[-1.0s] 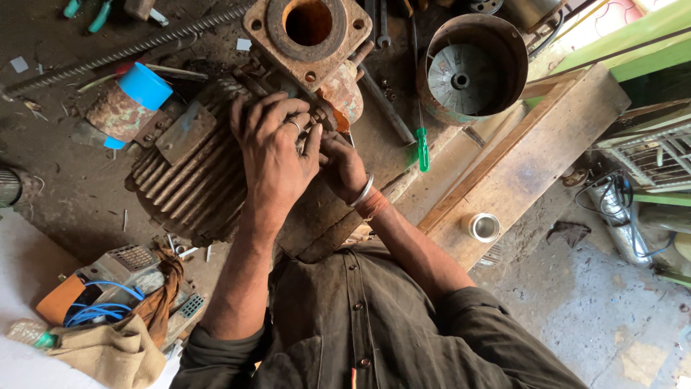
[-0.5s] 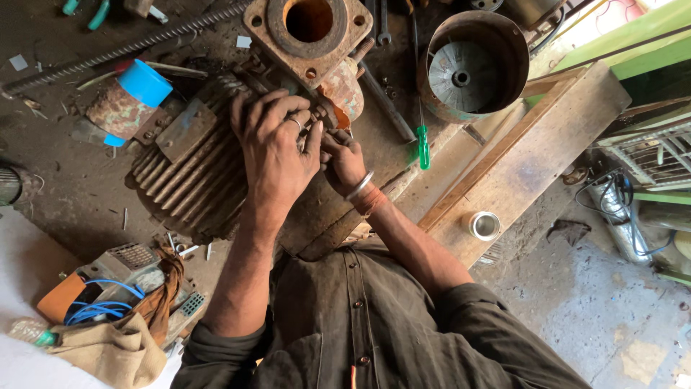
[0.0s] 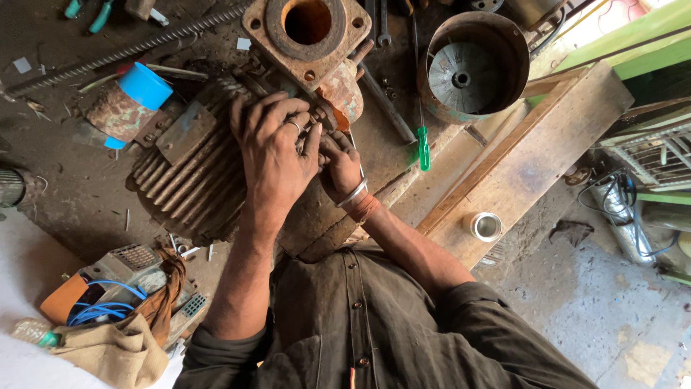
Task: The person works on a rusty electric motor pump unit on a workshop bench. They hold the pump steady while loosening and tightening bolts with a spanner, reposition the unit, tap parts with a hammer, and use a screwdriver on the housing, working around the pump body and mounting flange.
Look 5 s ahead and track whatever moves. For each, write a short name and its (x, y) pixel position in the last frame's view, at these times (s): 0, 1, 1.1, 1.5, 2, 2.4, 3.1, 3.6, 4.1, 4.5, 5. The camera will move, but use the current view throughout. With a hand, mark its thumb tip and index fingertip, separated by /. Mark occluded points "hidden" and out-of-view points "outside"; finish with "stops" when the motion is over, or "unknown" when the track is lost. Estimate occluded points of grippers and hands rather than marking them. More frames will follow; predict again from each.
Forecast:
long ring spanner: (356, 155) (356, 155) (356, 155) (356, 155) (365, 159) (374, 202) (244, 281) (151, 345) (136, 373) (341, 212) (319, 160)
left hand: (317, 127)/(308, 119) (313, 128)/(305, 121) (310, 130)/(302, 124) (294, 134)/(279, 117) (202, 231)/(192, 226) (244, 237)/(225, 227) (224, 240)/(219, 229) (218, 245)/(212, 228) (224, 247)/(215, 223) (217, 243)/(208, 242) (210, 258)/(199, 249)
right hand: (321, 140)/(319, 126) (315, 140)/(314, 132) (315, 139)/(317, 131) (332, 170)/(334, 159) (382, 183)/(385, 157) (394, 241)/(386, 227) (294, 292)/(293, 281) (266, 355)/(265, 358) (267, 355)/(260, 325) (364, 167)/(378, 161) (390, 33)/(400, 32)

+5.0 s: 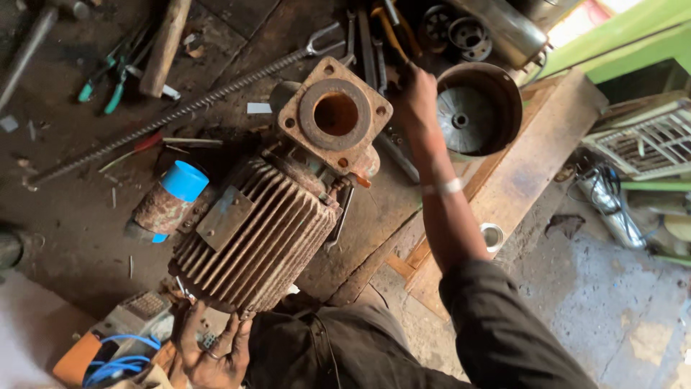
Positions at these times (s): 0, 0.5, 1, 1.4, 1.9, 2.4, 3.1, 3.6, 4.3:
small open-ended spanner: (381, 65) (327, 112) (234, 193) (97, 312) (106, 298) (155, 273) (204, 249) (201, 250) hidden
left hand: (244, 321)/(234, 315) (253, 302)/(237, 310) (276, 289)/(148, 269) (284, 283)/(156, 267) (276, 283)/(165, 256) (249, 283)/(150, 264) (208, 248)/(195, 238) (206, 252)/(193, 243) (207, 260)/(191, 245)
right hand: (389, 81)/(398, 79) (389, 58)/(395, 57) (414, 176)/(413, 164) (126, 282)/(122, 273) (142, 283)/(121, 274) (151, 258)/(137, 257) (203, 277)/(222, 235) (120, 337)/(130, 268) (76, 227)/(105, 243)

